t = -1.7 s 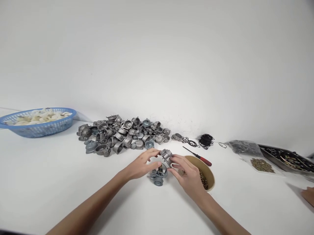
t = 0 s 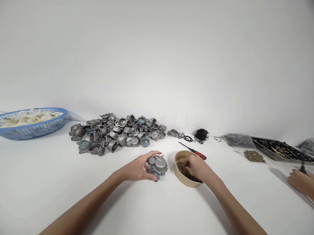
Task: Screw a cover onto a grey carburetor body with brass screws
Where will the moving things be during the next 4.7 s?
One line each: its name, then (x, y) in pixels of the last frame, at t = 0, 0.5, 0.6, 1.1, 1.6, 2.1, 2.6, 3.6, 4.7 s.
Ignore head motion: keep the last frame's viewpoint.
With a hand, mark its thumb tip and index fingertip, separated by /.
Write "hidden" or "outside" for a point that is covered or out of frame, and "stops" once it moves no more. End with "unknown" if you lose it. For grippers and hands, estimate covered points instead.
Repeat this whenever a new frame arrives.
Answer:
brass screw: hidden hidden (183, 159) (185, 155) (169, 170) (166, 171) (154, 167) (151, 165) (153, 156)
brass screw: hidden hidden hidden hidden hidden hidden (170, 158) (166, 163) (164, 169)
left hand: (157, 181)/(162, 153) (149, 173)/(162, 154) (150, 171)/(162, 153) (163, 169)/(170, 167) (169, 172)/(170, 168) (167, 175)/(167, 171) (152, 167)/(157, 167) (148, 162)/(150, 165) (152, 156)/(155, 156)
right hand: (192, 167)/(187, 171) (185, 161)/(186, 165) (183, 160)/(183, 163) (185, 155)/(185, 155) (170, 170)/(169, 172) (166, 172)/(167, 173) (172, 157)/(171, 157) (167, 162)/(167, 165) (167, 169)/(166, 173)

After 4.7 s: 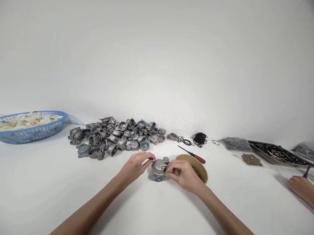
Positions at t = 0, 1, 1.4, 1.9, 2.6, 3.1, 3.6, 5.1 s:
red-handled screwdriver: (193, 155) (192, 154) (195, 151) (179, 144) (172, 154) (171, 154) (167, 154) (166, 149)
left hand: (153, 160)/(155, 160) (162, 181)/(165, 164) (160, 178)/(164, 165) (162, 181)/(163, 167) (162, 181)/(164, 167) (163, 180)/(164, 167) (162, 181)/(162, 167) (157, 182)/(160, 167)
right hand: (167, 173)/(166, 177) (194, 154)/(193, 153) (200, 155)/(198, 154) (188, 137)/(184, 139) (178, 147)/(174, 151) (173, 147)/(168, 147) (169, 149)/(157, 138) (167, 145)/(159, 133)

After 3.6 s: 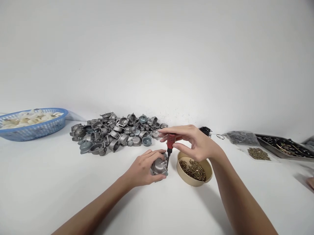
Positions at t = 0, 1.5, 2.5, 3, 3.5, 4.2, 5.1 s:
left hand: (165, 176)/(164, 162) (160, 178)/(162, 162) (161, 179)/(164, 161) (161, 178)/(163, 161) (161, 177)/(162, 161) (162, 177)/(166, 161) (162, 182)/(164, 161)
right hand: (172, 144)/(158, 132) (170, 140)/(161, 127) (171, 143)/(166, 129) (168, 143)/(164, 128) (165, 146)/(161, 129) (165, 147)/(159, 132) (166, 149)/(160, 139)

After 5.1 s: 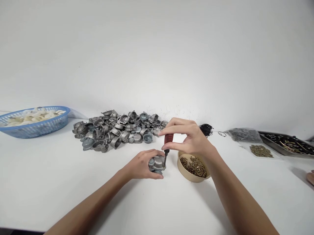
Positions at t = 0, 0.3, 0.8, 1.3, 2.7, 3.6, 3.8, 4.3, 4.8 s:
grey metal carburetor cover: (157, 163) (157, 161) (157, 161) (156, 161) (156, 160) (154, 153) (154, 153) (155, 151) (158, 155)
grey carburetor body: (156, 170) (157, 170) (157, 170) (156, 170) (157, 169) (156, 162) (155, 162) (153, 155) (155, 160)
red-handled screwdriver: (167, 149) (166, 151) (168, 150) (168, 149) (167, 147) (159, 139) (167, 138) (194, 153) (199, 156)
left hand: (162, 178)/(164, 158) (163, 169)/(163, 157) (163, 168)/(163, 157) (163, 168)/(163, 157) (162, 165)/(162, 155) (158, 156)/(158, 146) (159, 158)/(157, 145) (157, 160)/(151, 138) (154, 169)/(157, 151)
right hand: (165, 147)/(159, 137) (165, 147)/(156, 136) (168, 146)/(160, 136) (169, 142)/(159, 130) (168, 142)/(161, 132) (161, 133)/(159, 122) (169, 131)/(170, 122) (200, 157)/(196, 151) (178, 170)/(171, 151)

